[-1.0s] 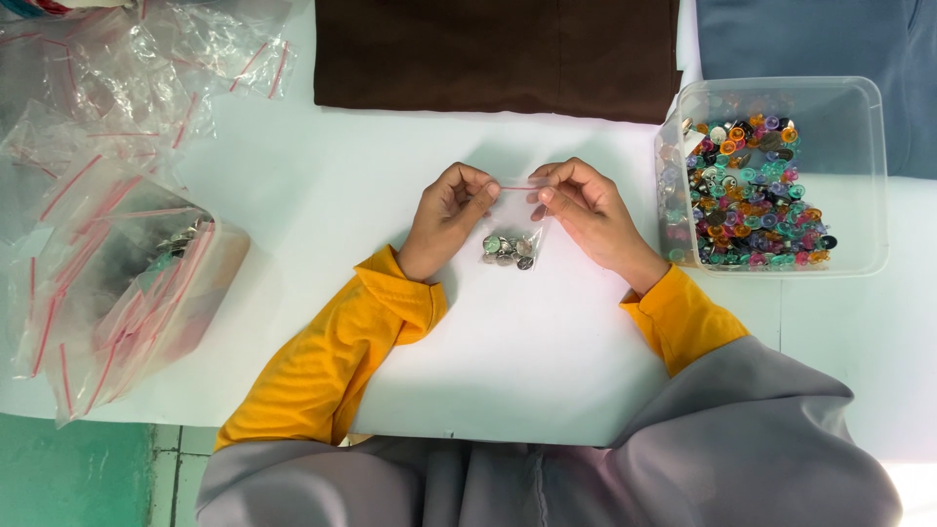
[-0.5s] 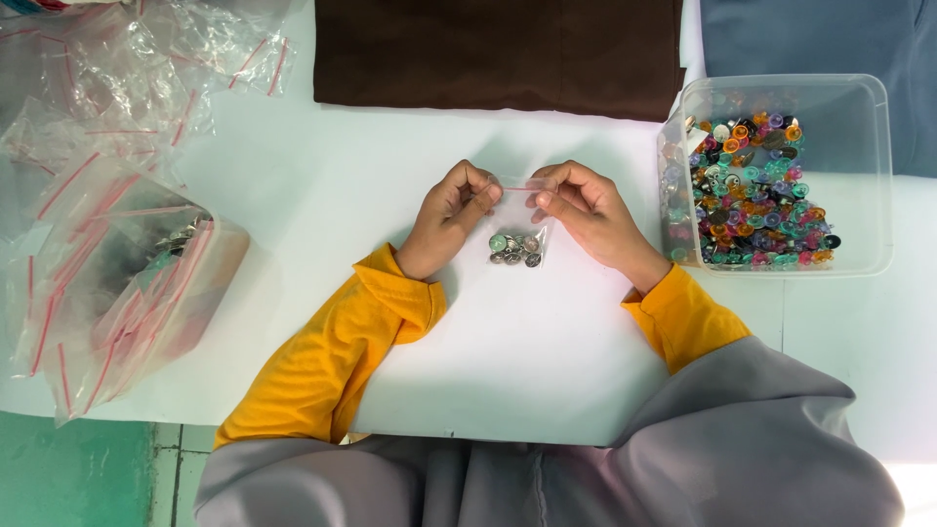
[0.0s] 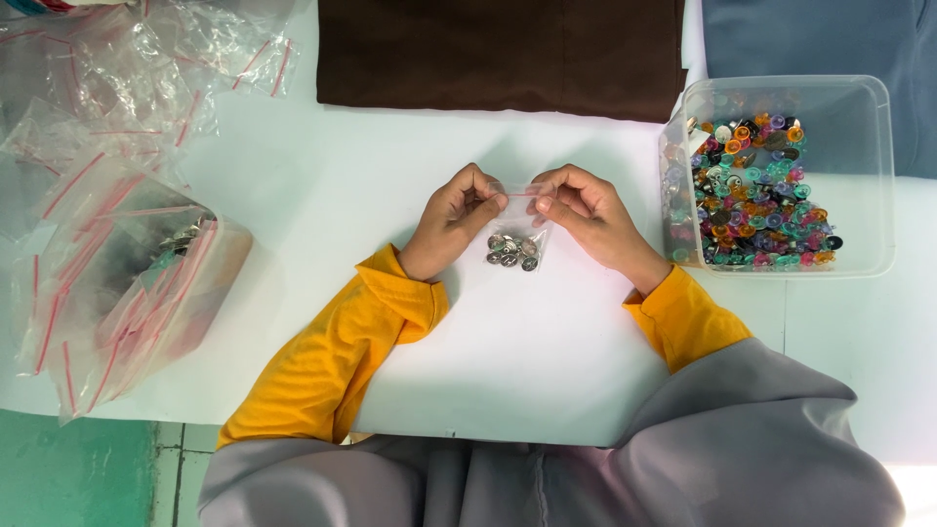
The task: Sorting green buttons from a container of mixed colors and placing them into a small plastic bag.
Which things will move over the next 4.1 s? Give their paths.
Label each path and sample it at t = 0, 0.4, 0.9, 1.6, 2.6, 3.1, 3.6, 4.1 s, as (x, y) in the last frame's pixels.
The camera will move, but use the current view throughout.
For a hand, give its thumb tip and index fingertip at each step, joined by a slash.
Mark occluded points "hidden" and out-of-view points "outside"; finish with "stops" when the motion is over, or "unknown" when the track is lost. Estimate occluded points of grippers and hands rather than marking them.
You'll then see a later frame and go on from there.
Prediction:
small zip bag of metallic buttons: (515, 231) (513, 234) (518, 242) (501, 250) (93, 295) (132, 274) (126, 275) (147, 263)
left hand: (504, 200)/(494, 202) (502, 201)/(491, 205) (514, 212)/(511, 206) (490, 229)/(486, 219) (37, 341)/(24, 319) (67, 320)/(73, 306) (93, 314)/(59, 288) (259, 298)/(239, 299)
right hand: (538, 203)/(540, 200) (540, 201)/(544, 206) (535, 213)/(536, 210) (501, 254)/(498, 240) (68, 278)/(17, 300) (135, 266)/(108, 268) (144, 263)/(121, 260) (222, 254)/(220, 227)

